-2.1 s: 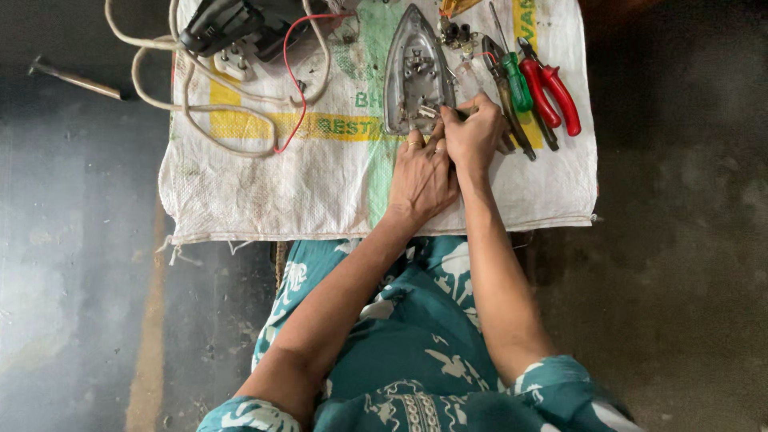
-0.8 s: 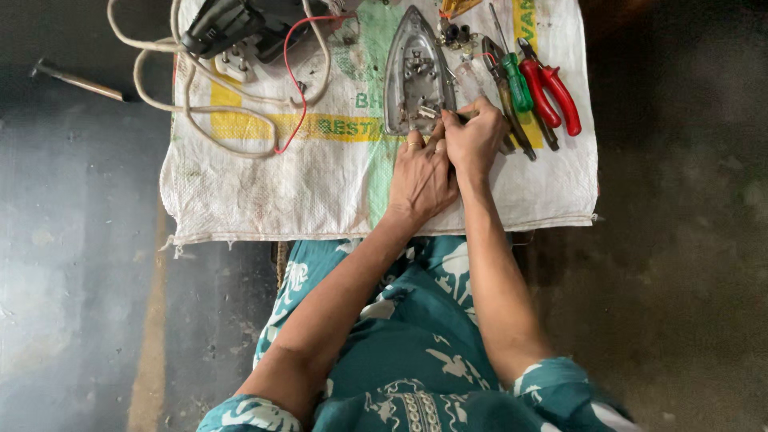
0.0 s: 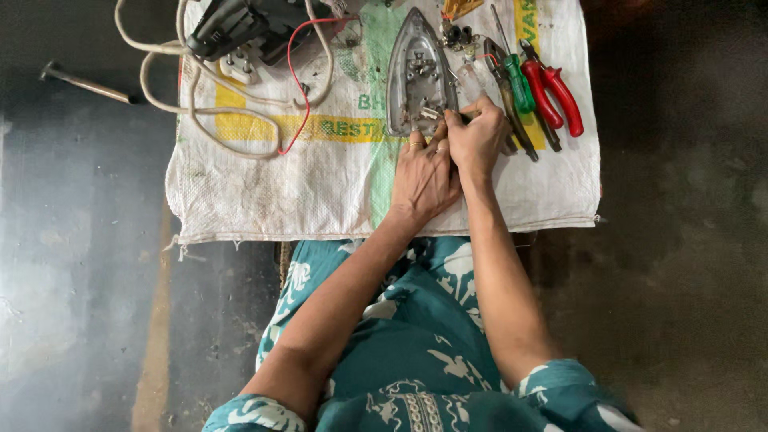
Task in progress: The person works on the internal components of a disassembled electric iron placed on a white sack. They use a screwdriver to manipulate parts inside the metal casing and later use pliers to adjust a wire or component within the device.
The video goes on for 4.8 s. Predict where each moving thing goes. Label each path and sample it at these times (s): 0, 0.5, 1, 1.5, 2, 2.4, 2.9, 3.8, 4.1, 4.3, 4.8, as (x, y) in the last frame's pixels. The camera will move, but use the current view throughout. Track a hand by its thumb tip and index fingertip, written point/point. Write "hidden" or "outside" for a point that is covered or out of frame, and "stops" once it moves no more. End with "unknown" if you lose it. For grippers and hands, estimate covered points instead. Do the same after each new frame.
olive-brown piece of sandpaper: (467, 116) (476, 122) (475, 122) (461, 121) (465, 126) (464, 126) (465, 124) (496, 119) (494, 121) (484, 124) (466, 120)
left hand: (459, 168)/(444, 130) (456, 166)/(444, 141) (456, 173)/(442, 140) (453, 173)/(444, 151) (453, 178)/(445, 134) (455, 175)/(445, 140) (455, 180)/(445, 140) (442, 163)/(428, 152) (439, 158)/(431, 156) (432, 159)/(430, 148) (410, 146)/(427, 139)
right hand: (446, 112)/(463, 118) (455, 114)/(467, 118) (454, 114)/(461, 111) (446, 113)/(458, 115) (448, 117)/(460, 118) (450, 116)/(460, 117) (447, 113)/(459, 114) (483, 107)/(495, 105) (482, 111)/(494, 105) (468, 114)/(481, 108) (447, 111)/(457, 110)

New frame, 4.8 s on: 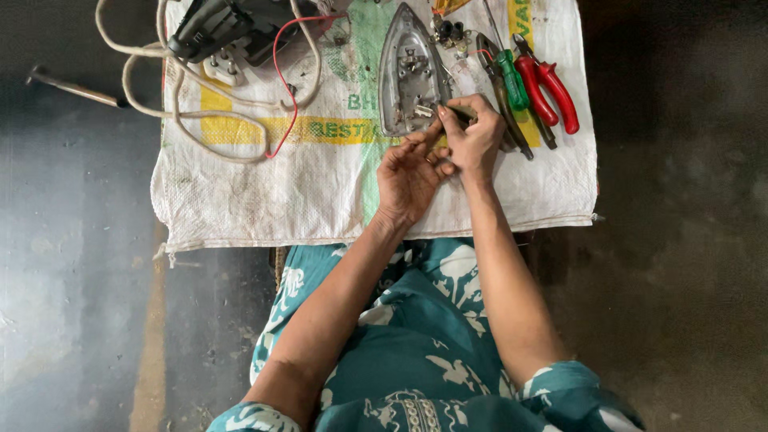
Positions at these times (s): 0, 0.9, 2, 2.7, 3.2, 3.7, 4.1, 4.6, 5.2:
olive-brown piece of sandpaper: (462, 116) (460, 122) (486, 120) (499, 138) (482, 130) stops
left hand: (405, 144)/(423, 137) (398, 138)/(413, 144) (387, 140)/(390, 119) (378, 135)/(396, 116) stops
right hand: (443, 108)/(453, 106) (441, 112)/(453, 113) (480, 100)/(502, 88) (439, 111)/(447, 100) (392, 112)/(404, 115) (394, 114)/(404, 114) (394, 117)/(404, 115) (393, 117)/(405, 116) (404, 108)/(409, 112)

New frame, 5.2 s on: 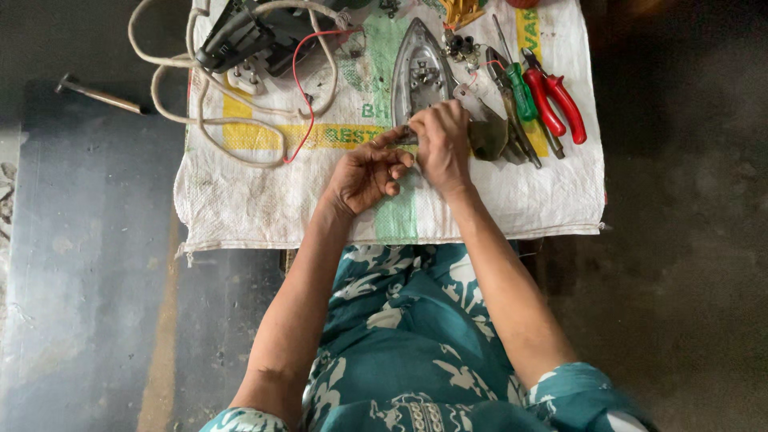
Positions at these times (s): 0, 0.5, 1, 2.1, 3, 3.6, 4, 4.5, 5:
clear yellowish tester screwdriver: (478, 100) (478, 100) hidden (485, 107) (478, 94) (453, 97) (441, 89) (437, 90) (434, 90)
left hand: (386, 148)/(406, 130) (401, 150)/(405, 130) (402, 135)/(406, 133) (381, 133)/(406, 132) (419, 164)/(415, 133) (427, 162)/(417, 131) (431, 165)/(418, 133) stops
right hand: (414, 118)/(419, 122) (422, 119)/(425, 121) (463, 104)/(464, 104) (496, 131)/(506, 114) (479, 85)/(489, 86) (454, 80)/(466, 85) (438, 72)/(452, 75) (424, 74)/(445, 76) (424, 77)/(440, 75)

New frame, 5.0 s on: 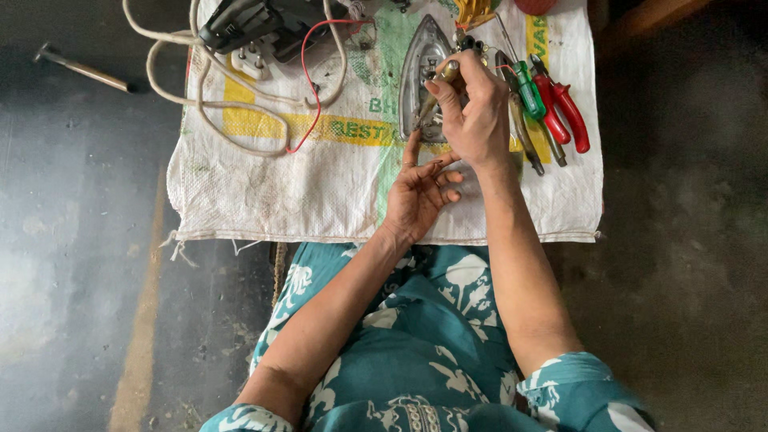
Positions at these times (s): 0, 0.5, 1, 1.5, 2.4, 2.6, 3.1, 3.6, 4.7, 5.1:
clear yellowish tester screwdriver: (438, 90) (434, 91) (432, 90) (429, 95) (428, 95) (422, 95) (426, 92) (422, 96) (437, 95) (438, 95)
right hand: (428, 75)/(442, 75) (421, 81)/(435, 72) (409, 84)/(431, 69) (431, 90)/(421, 67) (417, 96)/(431, 63) (416, 98)/(418, 60) (407, 90)/(435, 73) (424, 99)/(419, 75) (439, 96)/(439, 74) (436, 97)/(440, 76)

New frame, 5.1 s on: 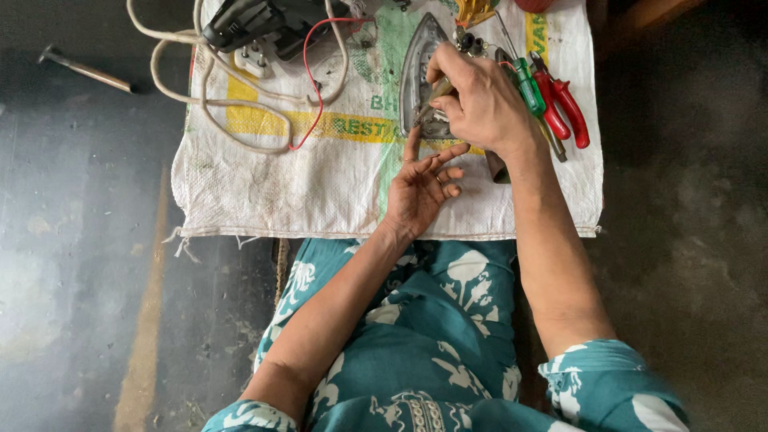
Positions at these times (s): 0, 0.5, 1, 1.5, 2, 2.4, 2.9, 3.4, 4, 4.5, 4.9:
clear yellowish tester screwdriver: (438, 94) (437, 95) (437, 95) (435, 97) (421, 94) (422, 96) (428, 91) (423, 92) (423, 93) (420, 95) (437, 89)
right hand: (436, 96)/(440, 74) (439, 96)/(440, 74) (437, 98)/(439, 76) (437, 99)/(440, 81) (416, 97)/(433, 90) (416, 98)/(425, 88) (419, 95)/(433, 85) (415, 90)/(432, 82) (416, 93)/(427, 80) (420, 96)/(419, 80) (429, 94)/(438, 71)

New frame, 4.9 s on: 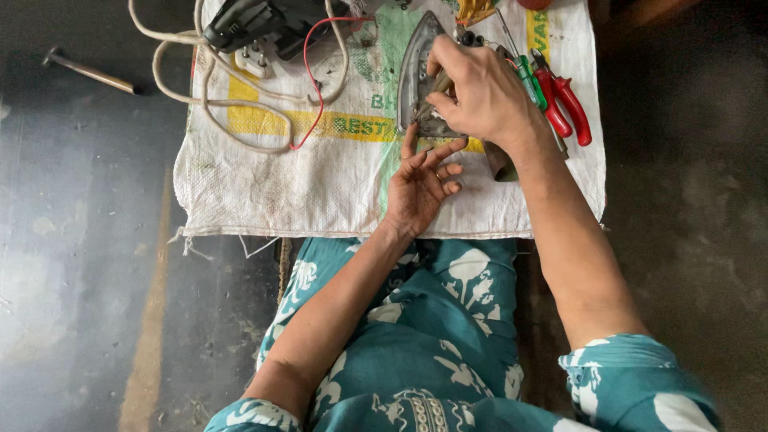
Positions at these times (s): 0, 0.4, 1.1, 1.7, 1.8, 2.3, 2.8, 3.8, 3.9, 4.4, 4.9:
clear yellowish tester screwdriver: (438, 88) (437, 88) (435, 90) (417, 96) (419, 95) (427, 90) (422, 91) (427, 90) (423, 89) (433, 89) (436, 87)
right hand: (430, 93)/(439, 70) (429, 92)/(440, 67) (426, 91)/(437, 71) (414, 94)/(417, 86) (417, 95)/(418, 85) (416, 98)/(439, 81) (414, 95)/(432, 76) (413, 92)/(437, 72) (413, 89)/(427, 79) (428, 84)/(441, 72) (425, 77)/(441, 69)

